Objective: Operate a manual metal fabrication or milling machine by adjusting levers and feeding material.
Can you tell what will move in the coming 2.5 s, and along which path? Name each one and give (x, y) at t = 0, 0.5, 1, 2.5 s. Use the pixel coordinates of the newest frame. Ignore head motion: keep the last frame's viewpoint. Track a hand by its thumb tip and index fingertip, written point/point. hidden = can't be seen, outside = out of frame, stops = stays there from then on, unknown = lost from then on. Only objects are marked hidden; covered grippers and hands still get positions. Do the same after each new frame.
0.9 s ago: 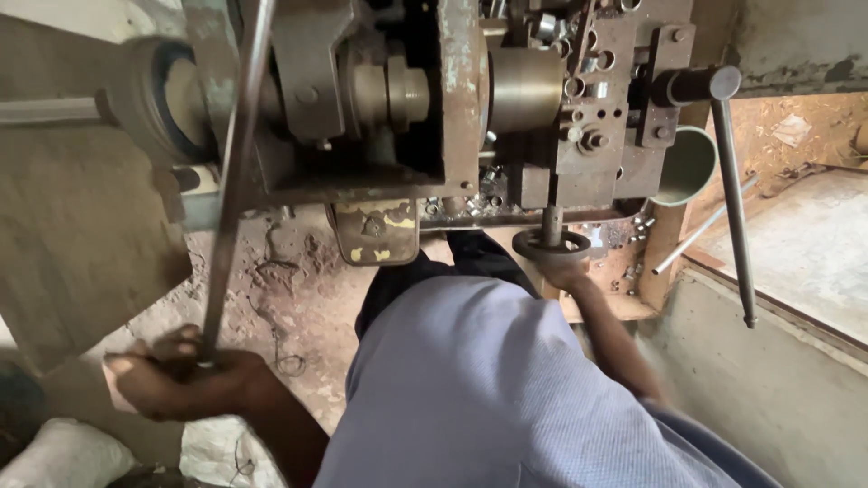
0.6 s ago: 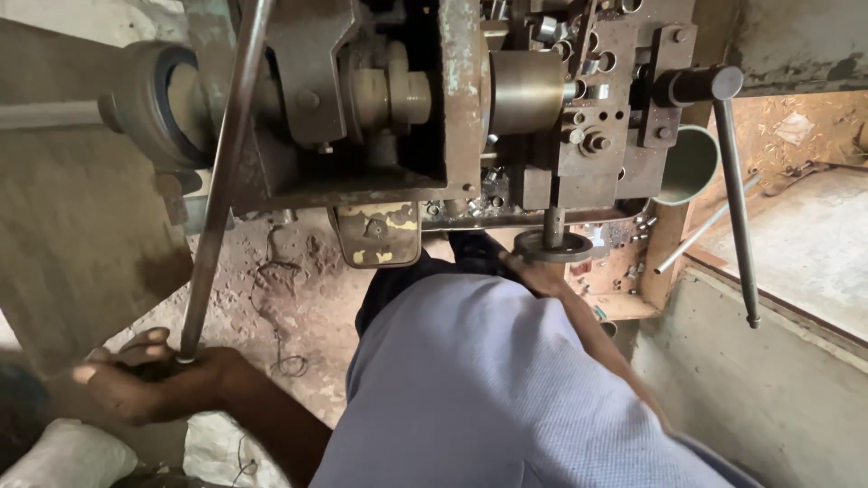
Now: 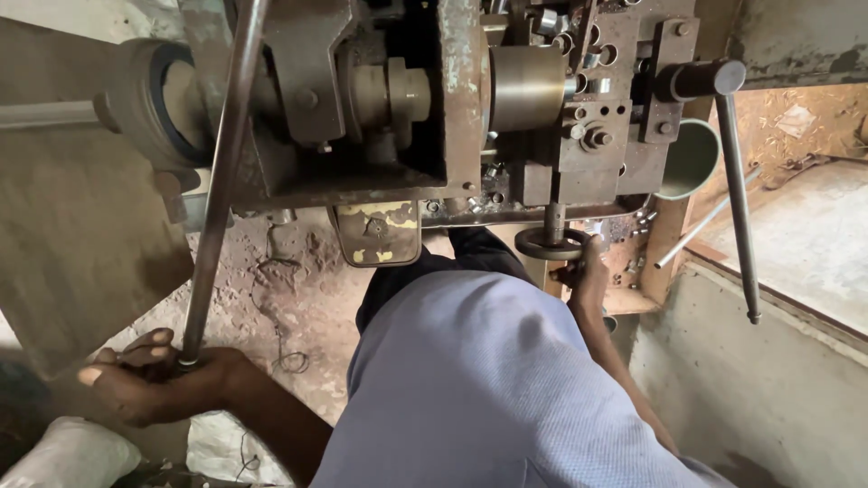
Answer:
left hand: (88, 386)/(140, 360) (100, 390)/(150, 363) (113, 375)/(126, 349) (111, 380)/(119, 345)
right hand: (592, 241)/(562, 247) (618, 233)/(584, 261) (513, 244)/(520, 244) (615, 238)/(574, 251)

